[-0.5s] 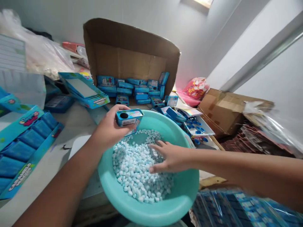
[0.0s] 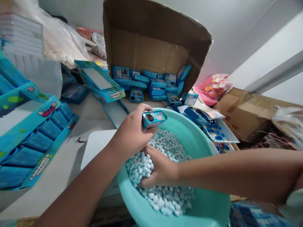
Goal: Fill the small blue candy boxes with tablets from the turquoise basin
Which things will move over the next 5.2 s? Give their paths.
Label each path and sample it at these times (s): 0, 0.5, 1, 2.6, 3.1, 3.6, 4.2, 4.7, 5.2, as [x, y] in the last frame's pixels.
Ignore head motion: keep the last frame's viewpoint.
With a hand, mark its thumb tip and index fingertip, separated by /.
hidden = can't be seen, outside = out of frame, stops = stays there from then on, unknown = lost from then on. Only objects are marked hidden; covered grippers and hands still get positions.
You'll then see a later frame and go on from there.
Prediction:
small blue candy box: [154, 119] [154, 126] [162, 141] [159, 133] [160, 131] [161, 130] [155, 121] [154, 124] [156, 131]
handful of pale blue tablets: [142, 165] [158, 148] [183, 121] [170, 129] [174, 127] [176, 125] [166, 117] [162, 121] [159, 125]
left hand: [155, 127]/[154, 113] [156, 133]/[152, 120] [162, 152]/[163, 144] [162, 142]/[162, 132] [163, 140]/[165, 127] [163, 140]/[160, 127] [161, 128]/[157, 115] [158, 131]/[157, 120] [165, 137]/[164, 127]

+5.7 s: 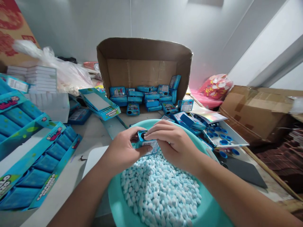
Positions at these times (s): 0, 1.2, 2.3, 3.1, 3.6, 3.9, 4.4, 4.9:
small blue candy box: [147, 142] [144, 131] [150, 154] [147, 152] [149, 153] [151, 154] [147, 147] [147, 145]
handful of pale blue tablets: hidden [138, 192] [156, 132] [152, 139] [150, 142] [151, 148] [151, 141] [153, 138]
left hand: [153, 146]/[151, 134] [142, 137]/[139, 126] [151, 163]/[159, 150] [151, 161]/[157, 152] unknown
right hand: [157, 135]/[143, 143] outside/[129, 186] [155, 117]/[153, 122] [157, 119]/[154, 126] [154, 121]/[151, 128] [158, 118]/[155, 127] [168, 111]/[159, 126] [164, 114]/[144, 117]

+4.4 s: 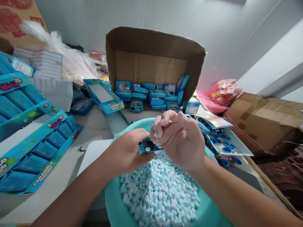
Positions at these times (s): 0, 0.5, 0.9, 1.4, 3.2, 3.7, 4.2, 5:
small blue candy box: [149, 146] [149, 145] [147, 142] [145, 133] [141, 124] [144, 129] [145, 137] [147, 150]
handful of pale blue tablets: [157, 141] [159, 139] [153, 139] [148, 129] hidden hidden hidden hidden
handful of pale blue tablets: hidden hidden hidden hidden hidden [140, 196] [158, 135] [152, 135]
left hand: [156, 155]/[156, 145] [155, 152]/[155, 142] [153, 149]/[155, 139] [149, 139]/[150, 128] [148, 129]/[142, 118] [148, 134]/[147, 122] unknown
right hand: [179, 111]/[166, 127] [174, 114]/[151, 115] [173, 116]/[150, 127] [154, 127]/[147, 128] unknown

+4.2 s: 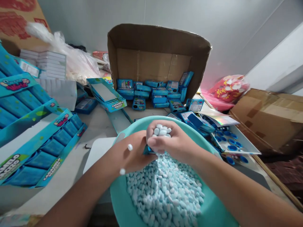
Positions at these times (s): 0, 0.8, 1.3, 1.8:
small blue candy box: [148, 135] [151, 147] [150, 146] [152, 133]
handful of pale blue tablets: [162, 132] [156, 132] [152, 137] hidden
right hand: [146, 148]/[152, 143] [150, 128]/[155, 133] [152, 126]/[154, 136] [160, 120]/[156, 117]

